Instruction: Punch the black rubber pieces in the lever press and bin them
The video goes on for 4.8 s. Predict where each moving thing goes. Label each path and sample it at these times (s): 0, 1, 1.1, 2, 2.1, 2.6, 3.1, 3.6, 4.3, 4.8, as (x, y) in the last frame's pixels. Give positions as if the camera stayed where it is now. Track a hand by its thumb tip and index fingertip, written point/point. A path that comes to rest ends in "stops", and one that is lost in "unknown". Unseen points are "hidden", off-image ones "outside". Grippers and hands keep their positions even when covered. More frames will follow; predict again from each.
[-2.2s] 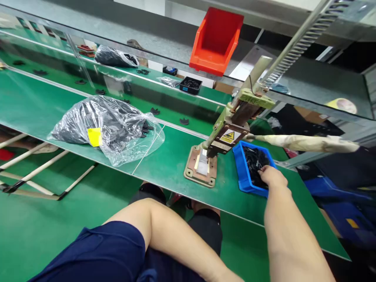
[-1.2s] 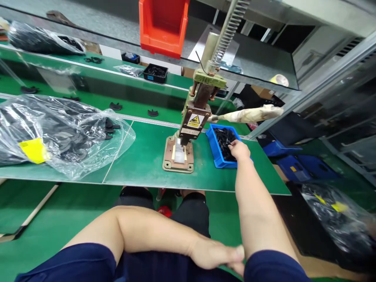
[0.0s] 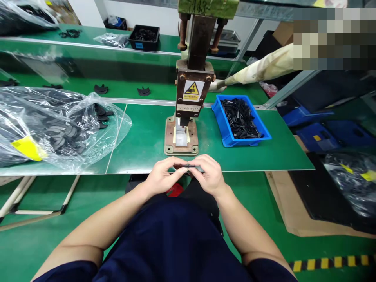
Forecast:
tape-wrapped press lever: (270, 66) (288, 58) (278, 66) (224, 124) (225, 122) stops
thin black strip: (187, 166) (181, 130) stops
curved black rubber piece: hidden hidden hidden hidden hidden hidden (107, 121) (173, 128) (176, 129) (179, 130)
left hand: (186, 169)/(187, 166) (177, 130)/(178, 130) (179, 131)/(180, 132) (131, 124)/(132, 123) (116, 126)/(116, 127) (95, 130)/(99, 118) (112, 126)/(113, 125) (178, 125)/(170, 130) (184, 130)/(178, 131) (122, 120)/(120, 116)
right hand: (190, 170)/(188, 165) (320, 67)/(339, 2) (315, 53)/(301, 54) (211, 152)/(221, 150) (210, 150)/(219, 147) (212, 150)/(220, 154) (214, 149)/(218, 154) (212, 151)/(218, 155) (215, 151)/(219, 156) (212, 148)/(219, 155)

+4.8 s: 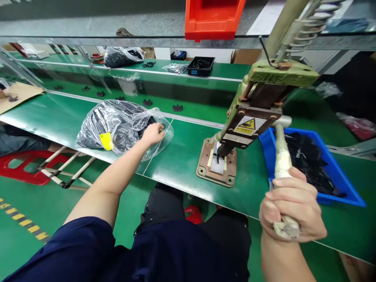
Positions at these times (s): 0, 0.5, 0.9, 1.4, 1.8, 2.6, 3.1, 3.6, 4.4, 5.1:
tape-wrapped press lever: (283, 166) (283, 167) (284, 167) (283, 167) (283, 167) (283, 167) (327, 170) outside stops
thin black strip: (219, 155) (219, 155) (219, 155) (219, 155) (219, 155) (219, 155) (217, 157) (206, 179) (210, 198) (223, 200)
curved black rubber piece: (218, 155) (218, 155) (218, 155) (218, 155) (218, 155) (218, 155) (216, 157) (200, 178) (209, 197) (229, 204)
curved black rubber piece: hidden hidden (158, 129) (196, 153) (211, 155) (211, 153) (210, 155) (189, 175) (205, 203) (212, 200)
left hand: (166, 134)/(165, 130) (160, 134)/(159, 131) (156, 132)/(158, 130) (199, 152)/(195, 144) (216, 153)/(210, 153) (217, 154)/(208, 153) (217, 153)/(209, 155) (201, 170)/(191, 171) (210, 191)/(193, 195) (206, 177)/(205, 172)
right hand: (261, 197)/(269, 207) (266, 197)/(270, 207) (265, 198)/(269, 207) (265, 200)/(269, 207) (268, 202)/(269, 208) (269, 201)/(270, 207) (316, 191)/(340, 179) (221, 183)/(227, 169) (209, 199)/(208, 194) (222, 200)/(221, 197)

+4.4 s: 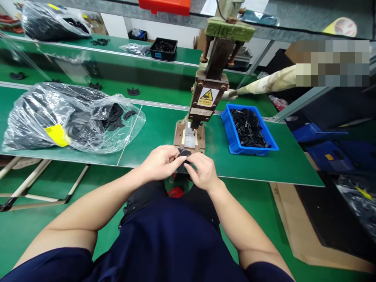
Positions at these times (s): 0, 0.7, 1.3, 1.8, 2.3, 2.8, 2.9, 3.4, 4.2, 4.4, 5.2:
tape-wrapped press lever: (279, 81) (279, 81) (279, 81) (279, 81) (279, 81) (279, 81) (279, 81) (279, 81) (279, 81) (295, 75) (234, 123)
thin black strip: (186, 158) (197, 158) (187, 146) (170, 90) (162, 87) stops
curved black rubber piece: (184, 157) (201, 159) (186, 148) (170, 90) stops
curved black rubber piece: (182, 161) (189, 155) (184, 146) (170, 90) stops
thin black strip: hidden hidden hidden hidden hidden hidden (249, 125) (199, 160) (187, 131) (190, 133) (191, 132)
left hand: (186, 158)/(172, 164) (181, 146)/(180, 143) (183, 151)/(181, 153) (170, 99)/(168, 101) (171, 129)/(167, 131) (174, 135)/(172, 137) (174, 133)/(171, 136) (183, 158)/(183, 154) (183, 134)/(184, 133) (185, 135)/(190, 134) (140, 112)/(138, 111)
right hand: (186, 166)/(185, 162) (196, 164)/(196, 161) (194, 161)/(192, 156) (213, 165)/(209, 160) (254, 134)/(256, 133) (243, 128)/(248, 126) (248, 124)/(252, 124) (201, 166)/(203, 152) (253, 122)/(264, 104) (359, 63)/(301, 48) (225, 154)/(225, 156)

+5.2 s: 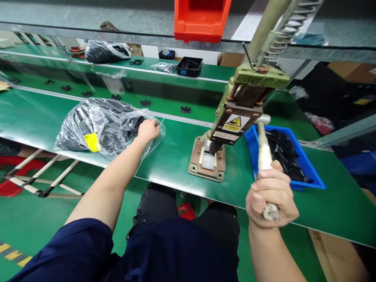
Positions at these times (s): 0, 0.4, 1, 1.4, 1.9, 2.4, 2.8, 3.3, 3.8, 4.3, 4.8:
curved black rubber piece: hidden (154, 128) (154, 132) (198, 149) (205, 153) stops
left hand: (160, 127)/(159, 126) (157, 133)/(154, 127) (157, 135)/(153, 135) (203, 149)/(195, 149) (213, 154)/(205, 153) (213, 157)/(208, 157) (149, 137)/(146, 133) (140, 144)/(147, 138) (143, 141)/(139, 141) (142, 147)/(140, 143) (145, 161)/(146, 157)

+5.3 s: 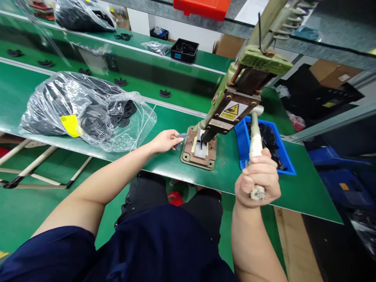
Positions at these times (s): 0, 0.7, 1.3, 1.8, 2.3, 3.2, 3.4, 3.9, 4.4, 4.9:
tape-wrapped press lever: (256, 146) (256, 146) (256, 145) (256, 145) (355, 112) stops
thin black strip: (201, 143) (201, 143) (201, 143) (201, 143) (195, 145) (204, 176) (199, 175) (199, 180) (184, 130) (196, 100)
curved black rubber piece: (201, 143) (201, 143) (201, 143) (201, 143) (194, 145) (205, 176) (200, 177) (198, 180) (184, 130) (196, 101)
curved black rubber piece: (181, 139) (195, 139) (195, 139) (196, 139) (184, 142) (189, 181) (187, 178) (196, 186) (183, 130) (196, 101)
left hand: (186, 139)/(180, 141) (201, 138)/(194, 138) (200, 140)/(194, 139) (201, 140)/(197, 140) (194, 139)/(186, 143) (206, 167)/(195, 169) (199, 165)/(191, 165) (198, 168)/(189, 169) (183, 127)/(178, 131) (184, 118)/(182, 121)
right hand: (244, 176)/(246, 180) (245, 176)/(246, 181) (247, 177)/(246, 182) (246, 176)/(244, 183) (281, 135)/(324, 119) (201, 173)/(201, 171) (201, 176)/(200, 170) (199, 178)/(197, 174) (218, 176)/(217, 171) (255, 169)/(253, 167)

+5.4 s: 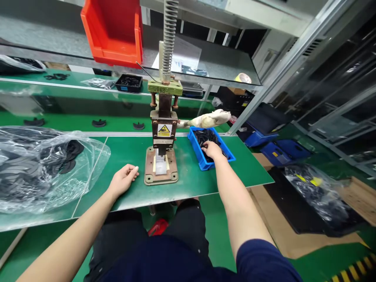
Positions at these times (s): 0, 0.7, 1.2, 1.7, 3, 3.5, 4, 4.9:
tape-wrapped press lever: (206, 120) (206, 120) (206, 120) (206, 120) (187, 149) (186, 144) (186, 149) (185, 148)
thin black strip: hidden (208, 144) (163, 182) (156, 191) (155, 158) (154, 158) (149, 158) (149, 158)
left hand: (139, 169)/(137, 172) (139, 168)/(138, 173) (163, 187)/(166, 174) (160, 196)/(162, 190) (153, 161)/(158, 160) (154, 160)/(160, 159) (152, 162)/(157, 159) (81, 160)/(73, 160)
right hand: (201, 148)/(204, 145) (205, 141)/(208, 140) (177, 176)/(177, 185) (170, 185)/(167, 195) (185, 172)/(188, 177) (190, 163)/(194, 170) (184, 175)/(189, 179) (183, 174)/(188, 178)

